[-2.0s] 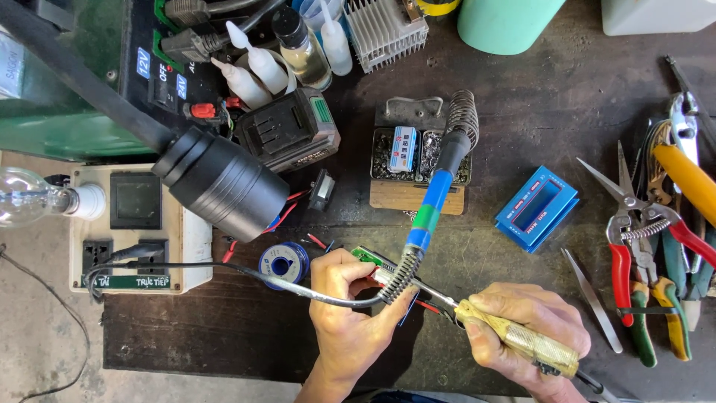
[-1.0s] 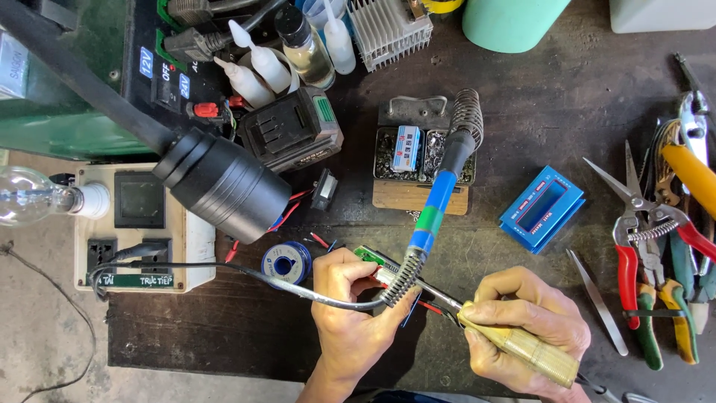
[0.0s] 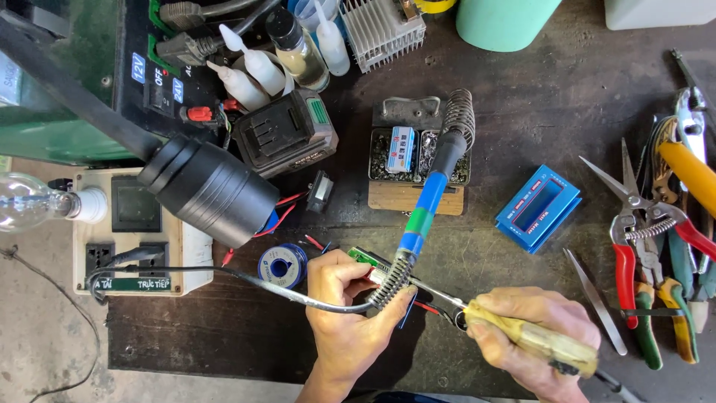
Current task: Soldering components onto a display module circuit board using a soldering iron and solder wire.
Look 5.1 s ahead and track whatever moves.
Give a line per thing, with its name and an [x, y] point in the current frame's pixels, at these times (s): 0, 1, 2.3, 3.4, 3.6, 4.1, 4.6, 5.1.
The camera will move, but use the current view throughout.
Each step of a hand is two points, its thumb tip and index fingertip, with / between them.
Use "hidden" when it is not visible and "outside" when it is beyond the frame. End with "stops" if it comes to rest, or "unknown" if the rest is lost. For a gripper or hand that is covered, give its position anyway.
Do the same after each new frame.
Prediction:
yellow-handled soldering iron: [521, 334] [505, 341] [504, 342] [513, 340] [511, 340] [508, 340] [528, 342] [508, 342]
right hand: [473, 329]/[487, 304] [456, 330]/[469, 309] [457, 326]/[474, 313] [463, 324]/[481, 307] [459, 327]/[473, 307] [462, 327]/[477, 313] [482, 329]/[499, 311] [464, 337]/[475, 314]

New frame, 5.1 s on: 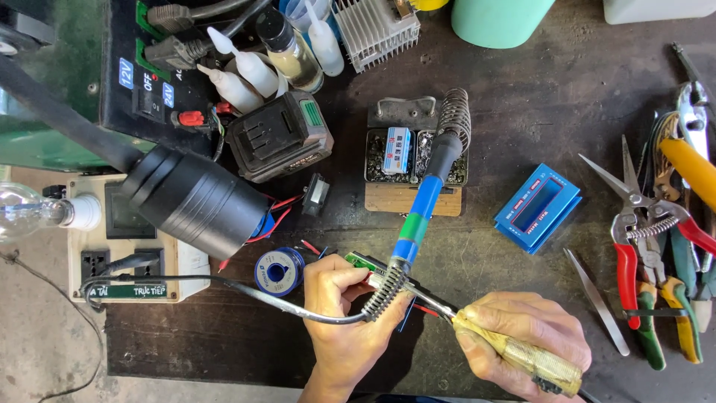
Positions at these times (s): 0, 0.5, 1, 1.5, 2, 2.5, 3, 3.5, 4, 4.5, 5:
yellow-handled soldering iron: [506, 348] [504, 346] [524, 351] [514, 344] [532, 325] [514, 314] [513, 325] [519, 335] [512, 342] stops
right hand: [461, 343]/[472, 320] [449, 329]/[468, 315] [469, 337]/[490, 315] [466, 334]/[482, 312] [488, 317]/[489, 296] [471, 309]/[473, 292] [470, 325]/[472, 300] [467, 326]/[485, 302] [461, 329]/[478, 312] [460, 326]/[478, 312] [456, 323]/[474, 312]

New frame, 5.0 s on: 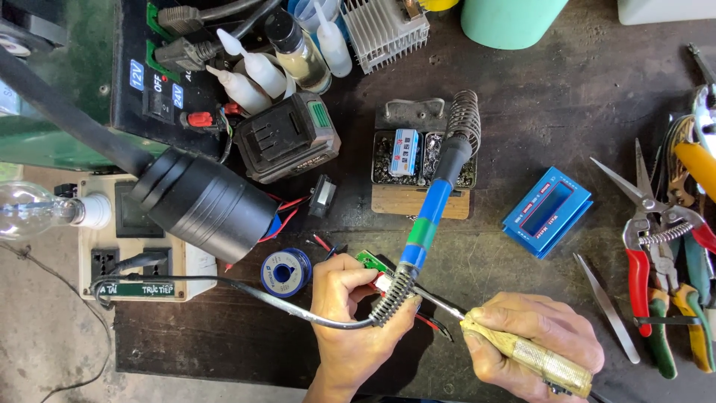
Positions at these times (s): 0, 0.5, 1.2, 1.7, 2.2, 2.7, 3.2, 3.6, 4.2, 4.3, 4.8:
yellow-handled soldering iron: [515, 348] [524, 353] [511, 350] [523, 360] [514, 354] [513, 356] [525, 356] [529, 357] [514, 354] [513, 354] [532, 360]
right hand: [463, 327]/[481, 316] [470, 331]/[490, 317] [461, 334]/[480, 317] [472, 334]/[494, 324] [466, 332]/[484, 317] [462, 330]/[480, 319] [472, 331]/[494, 321] [477, 332]/[496, 319] [463, 328]/[480, 319] [464, 327]/[481, 319] [479, 332]/[503, 321]

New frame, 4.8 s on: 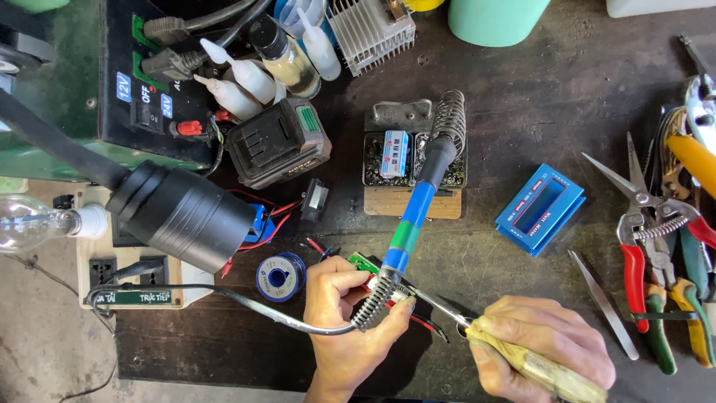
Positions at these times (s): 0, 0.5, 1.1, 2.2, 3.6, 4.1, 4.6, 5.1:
yellow-handled soldering iron: [524, 360] [511, 355] [507, 357] [561, 306] [547, 210] [547, 226] [586, 252] [584, 315]
green display module circuit board with wires: [375, 281] [375, 281] [375, 282] [383, 282] [375, 287] [379, 292] [377, 295] [384, 292]
right hand: [471, 334]/[494, 322] [458, 333]/[476, 320] [454, 329]/[473, 320] [519, 269]/[534, 270] [507, 200]/[511, 185] [504, 214]/[507, 200] [541, 231]/[537, 218] [538, 299]/[535, 299]

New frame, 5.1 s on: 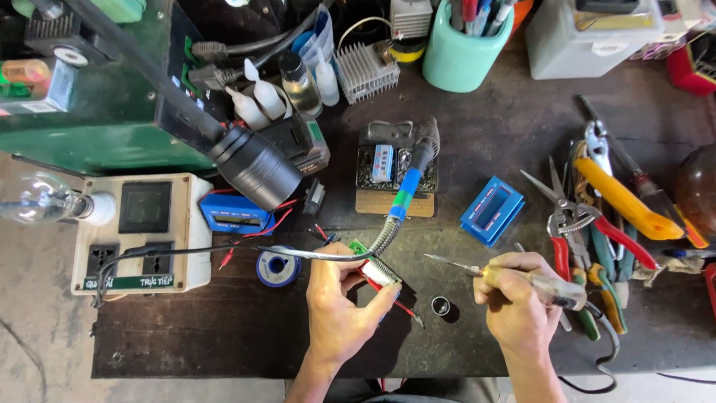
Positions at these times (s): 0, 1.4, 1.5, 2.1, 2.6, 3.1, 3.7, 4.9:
yellow-handled soldering iron: [528, 282] [483, 320] [482, 320] [479, 321] [482, 324] [477, 322] [494, 325] [480, 321]
right hand: [495, 273]/[493, 273] [445, 306]/[454, 296] [445, 305]/[454, 295] [440, 307]/[449, 296] [445, 310]/[454, 298] [440, 310]/[449, 298] [462, 310]/[470, 301] [442, 306]/[451, 295]

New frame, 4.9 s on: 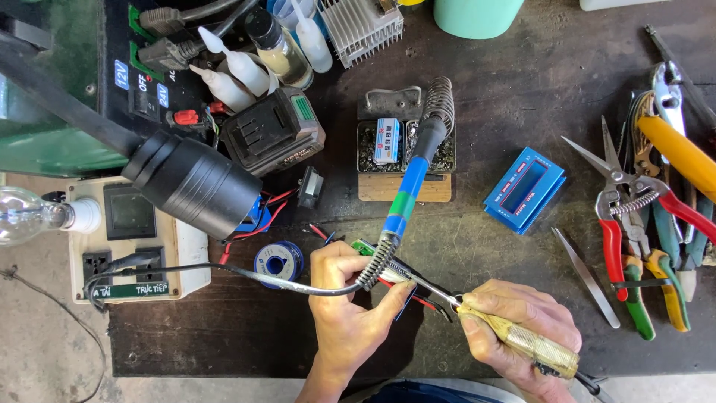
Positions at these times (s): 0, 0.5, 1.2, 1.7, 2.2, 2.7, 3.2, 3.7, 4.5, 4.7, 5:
yellow-handled soldering iron: [508, 334] [508, 336] [511, 333] [510, 332] [525, 340] [514, 336] [509, 337] [508, 340] [518, 342] [518, 341] [509, 341]
right hand: [461, 314]/[472, 302] [462, 314]/[473, 303] [465, 309]/[475, 300] [463, 309]/[476, 300] [478, 319]/[487, 304] [464, 316]/[475, 303] [460, 315]/[471, 305] [460, 317]/[470, 303] [469, 322]/[482, 305] [468, 319]/[478, 304] [461, 321]/[472, 308]

